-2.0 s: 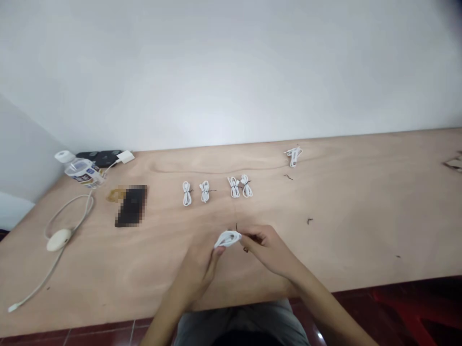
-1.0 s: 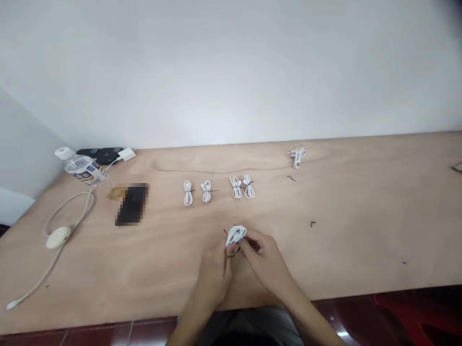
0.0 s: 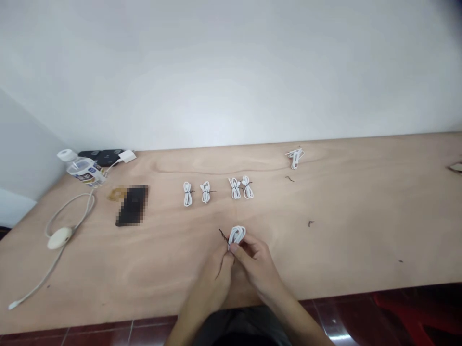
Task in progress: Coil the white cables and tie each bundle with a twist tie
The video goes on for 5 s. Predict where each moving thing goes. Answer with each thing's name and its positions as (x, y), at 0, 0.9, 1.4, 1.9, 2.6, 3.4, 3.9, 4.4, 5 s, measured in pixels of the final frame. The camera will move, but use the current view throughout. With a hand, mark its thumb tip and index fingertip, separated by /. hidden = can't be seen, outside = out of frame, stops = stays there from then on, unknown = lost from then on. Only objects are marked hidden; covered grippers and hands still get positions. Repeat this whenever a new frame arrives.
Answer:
white cable: (236, 236) (237, 237) (238, 238) (241, 246) (243, 248) (238, 239) (231, 189) (213, 190) (216, 186)
white cable: (205, 192) (205, 192) (205, 192) (205, 192) (205, 192) (205, 192) (204, 189) (196, 188) (199, 189)
black twist tie: (224, 239) (230, 246) (230, 249) (231, 252) (231, 252) (229, 244) (233, 190) (228, 188) (223, 186)
left hand: (232, 248)/(242, 240) (228, 248)/(231, 256) (226, 256)/(230, 260) (225, 249)/(227, 269) (226, 252)/(225, 270) (226, 240)/(220, 257) (207, 201)/(211, 204) (202, 200)/(205, 202) (215, 203)/(214, 211)
right hand: (230, 244)/(226, 242) (236, 243)/(229, 242) (237, 244)/(233, 249) (241, 254)/(233, 249) (240, 254)/(234, 246) (242, 250)/(234, 243) (233, 192)/(229, 185) (213, 193)/(218, 192) (231, 201)/(230, 199)

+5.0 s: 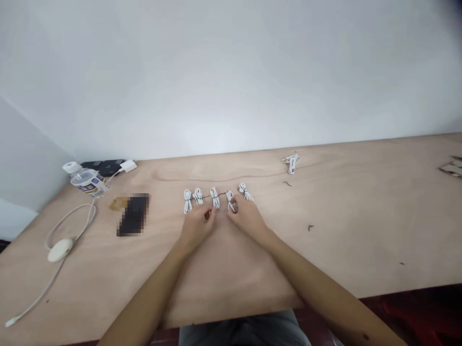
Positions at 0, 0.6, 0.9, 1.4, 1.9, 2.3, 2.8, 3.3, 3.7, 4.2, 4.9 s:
white cable: (231, 200) (221, 208) (221, 206) (225, 207) (218, 203) (218, 205) (220, 203) (234, 224) (233, 215) (226, 208) (231, 216)
black twist tie: (232, 202) (227, 209) (227, 207) (231, 211) (225, 208) (226, 209) (228, 207) (240, 229) (255, 212) (248, 215) (237, 220)
left hand: (216, 210)/(216, 218) (220, 210)/(221, 213) (220, 208)/(220, 211) (228, 215)/(230, 216) (221, 206)/(222, 208) (225, 210)/(223, 212) (222, 208)/(223, 208) (236, 229)/(234, 209) (233, 219)/(236, 213) (226, 211)/(226, 204) (221, 219)/(222, 213)
right hand: (232, 208)/(231, 206) (234, 214)/(231, 213) (232, 217)/(230, 209) (236, 209)/(235, 215) (228, 212)/(226, 215) (232, 213)/(228, 214) (231, 209)/(231, 215) (239, 206)/(244, 211) (247, 196)/(250, 201) (231, 214)/(232, 213) (243, 216)/(239, 207)

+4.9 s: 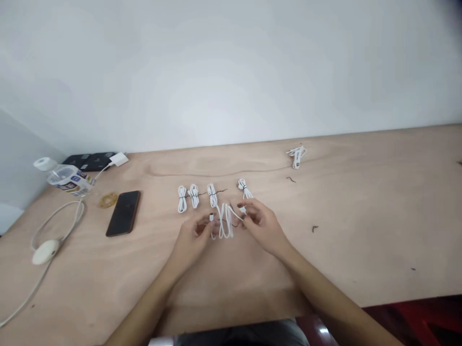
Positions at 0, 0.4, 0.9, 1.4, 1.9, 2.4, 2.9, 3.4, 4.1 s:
white cable: (226, 221) (235, 239) (228, 244) (232, 238) (230, 242) (226, 248) (226, 249) (226, 249) (230, 252)
left hand: (216, 221)/(218, 213) (171, 235)/(175, 229) (123, 245)/(121, 242) (166, 266)/(162, 264) (225, 274)/(225, 272) (225, 271)/(225, 270) (227, 270)/(228, 272) (227, 279)/(231, 276) (192, 267)/(187, 261)
right hand: (240, 218)/(237, 207) (284, 221)/(278, 222) (328, 221)/(327, 223) (301, 245)/(304, 243) (242, 271)/(234, 263) (234, 270)/(224, 261) (232, 271)/(222, 263) (236, 282)/(227, 270) (270, 247)/(265, 239)

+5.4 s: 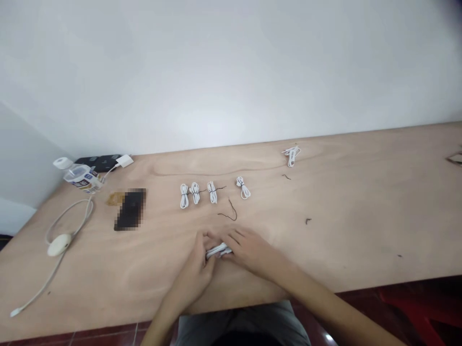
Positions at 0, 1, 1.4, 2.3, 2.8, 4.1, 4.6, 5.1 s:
white cable: (219, 250) (212, 194) (215, 195) (220, 197) (219, 199) (225, 199) stops
black twist tie: (232, 215) (231, 213) (232, 197) (222, 206) (211, 214) (219, 203) (218, 208) (219, 208)
left hand: (216, 252)/(218, 236) (212, 200)/(212, 210) unknown
right hand: (224, 256)/(213, 239) (234, 221)/(231, 219) (233, 192)/(234, 199) (223, 204)/(218, 203) (217, 213)/(217, 211) (222, 203)/(221, 206) (220, 208)/(217, 210) (223, 205)/(221, 210)

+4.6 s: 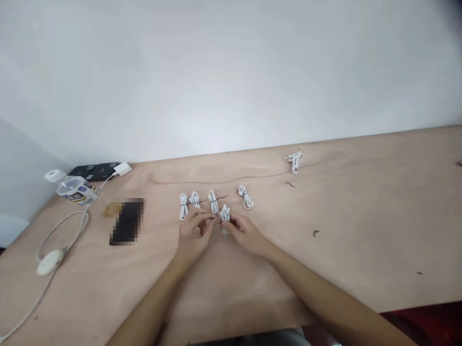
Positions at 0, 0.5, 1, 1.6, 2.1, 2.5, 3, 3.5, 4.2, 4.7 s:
white cable: (225, 217) (227, 215) (230, 211) (230, 213) (229, 215) (227, 212) (220, 214) (235, 203) (229, 200) (229, 200)
white cable: (245, 197) (245, 197) (245, 197) (245, 197) (245, 197) (245, 197) (245, 197) (245, 197) (241, 200) (242, 208)
black twist tie: (220, 222) (222, 221) (223, 225) (222, 222) (222, 220) (221, 219) (213, 219) (234, 203) (235, 199) (235, 199)
left hand: (216, 221)/(218, 220) (219, 223)/(221, 226) (227, 235)/(227, 224) (219, 219)/(219, 232) (220, 221)/(221, 229) (217, 224)/(221, 224) (214, 218)/(211, 228) (211, 217)/(208, 232) (209, 220)/(203, 235) (223, 222)/(225, 216)
right hand: (223, 221)/(219, 223) (225, 218)/(224, 224) (228, 218)/(223, 218) (230, 219)/(224, 217) (230, 218)/(224, 215) (226, 219)/(222, 212) (228, 224)/(220, 210) (235, 209)/(230, 199) (244, 196)/(248, 184) (245, 204)/(246, 194)

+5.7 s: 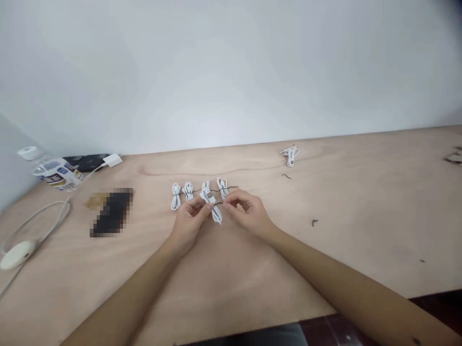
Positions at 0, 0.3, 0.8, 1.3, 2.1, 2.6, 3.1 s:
white cable: (212, 206) (212, 206) (215, 211) (213, 212) (224, 229) (217, 208) (216, 208)
black twist tie: (219, 204) (219, 204) (219, 208) (218, 210) (239, 226) hidden hidden
left hand: (214, 204)/(213, 209) (217, 205)/(212, 212) (218, 210)/(221, 205) (218, 206)/(219, 212) (227, 231)/(207, 229) (215, 209)/(214, 199) (218, 211)/(212, 203)
right hand: (225, 205)/(226, 207) (226, 209)/(225, 210) (223, 204)/(223, 210) (223, 214)/(224, 216) (227, 208)/(229, 212) (230, 210)/(231, 210) (218, 217)/(220, 212)

